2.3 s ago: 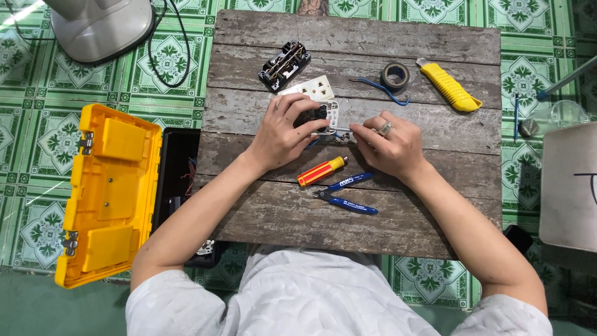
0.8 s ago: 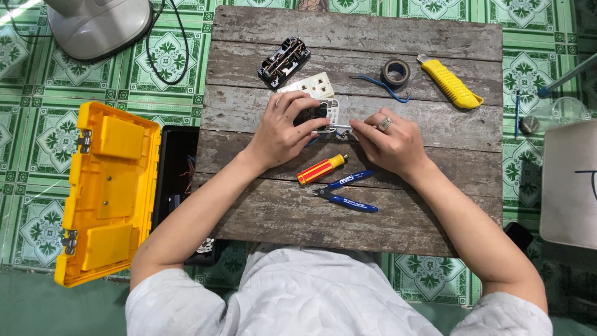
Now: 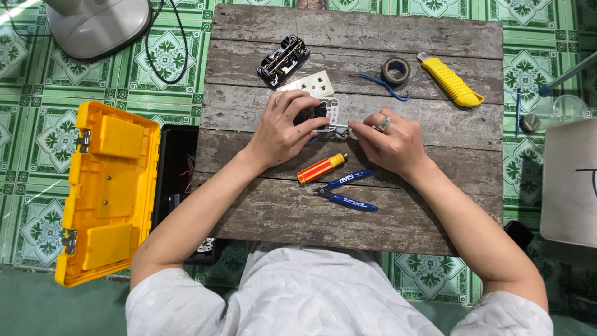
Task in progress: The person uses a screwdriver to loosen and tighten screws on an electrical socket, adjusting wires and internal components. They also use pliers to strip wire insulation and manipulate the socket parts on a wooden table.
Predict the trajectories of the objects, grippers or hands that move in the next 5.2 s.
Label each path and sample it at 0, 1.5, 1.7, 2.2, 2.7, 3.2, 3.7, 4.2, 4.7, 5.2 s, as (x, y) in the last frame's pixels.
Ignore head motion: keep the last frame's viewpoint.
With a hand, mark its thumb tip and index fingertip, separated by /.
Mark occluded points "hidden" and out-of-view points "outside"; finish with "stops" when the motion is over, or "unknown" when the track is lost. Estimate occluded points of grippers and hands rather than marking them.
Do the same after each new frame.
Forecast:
white socket frame with black terminal block: (316, 114) (316, 115) (316, 115) (317, 115) (319, 119) (322, 122) stops
thin metal screwdriver shaft: (361, 128) (360, 128) (360, 128) (362, 128) (371, 124) (370, 124) (370, 126) (370, 126) (372, 128) (382, 133)
left hand: (320, 128)/(326, 120) (321, 129)/(325, 121) (321, 129)/(325, 122) (322, 130)/(325, 122) (322, 133)/(325, 125) (326, 139)/(328, 114) stops

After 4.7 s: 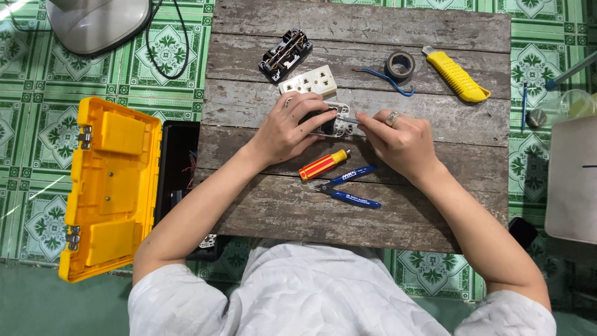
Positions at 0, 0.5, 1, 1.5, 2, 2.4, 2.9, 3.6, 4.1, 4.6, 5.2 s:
thin metal screwdriver shaft: (375, 124) (385, 129) (378, 123) (381, 124) (380, 128) (384, 129) (389, 128) (386, 126) (387, 129) (381, 129) (377, 128)

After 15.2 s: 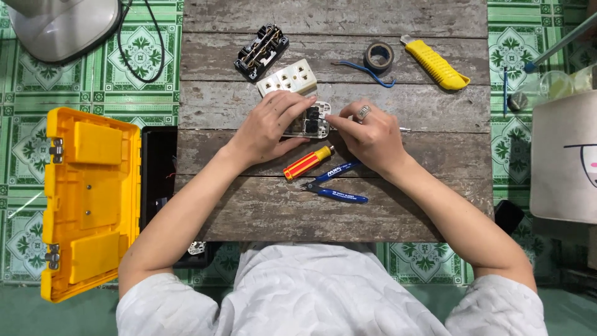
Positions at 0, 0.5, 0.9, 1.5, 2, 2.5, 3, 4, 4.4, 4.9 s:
left hand: (310, 137)/(316, 100) (311, 139)/(317, 99) (311, 140)/(317, 100) (314, 138)/(322, 108) stops

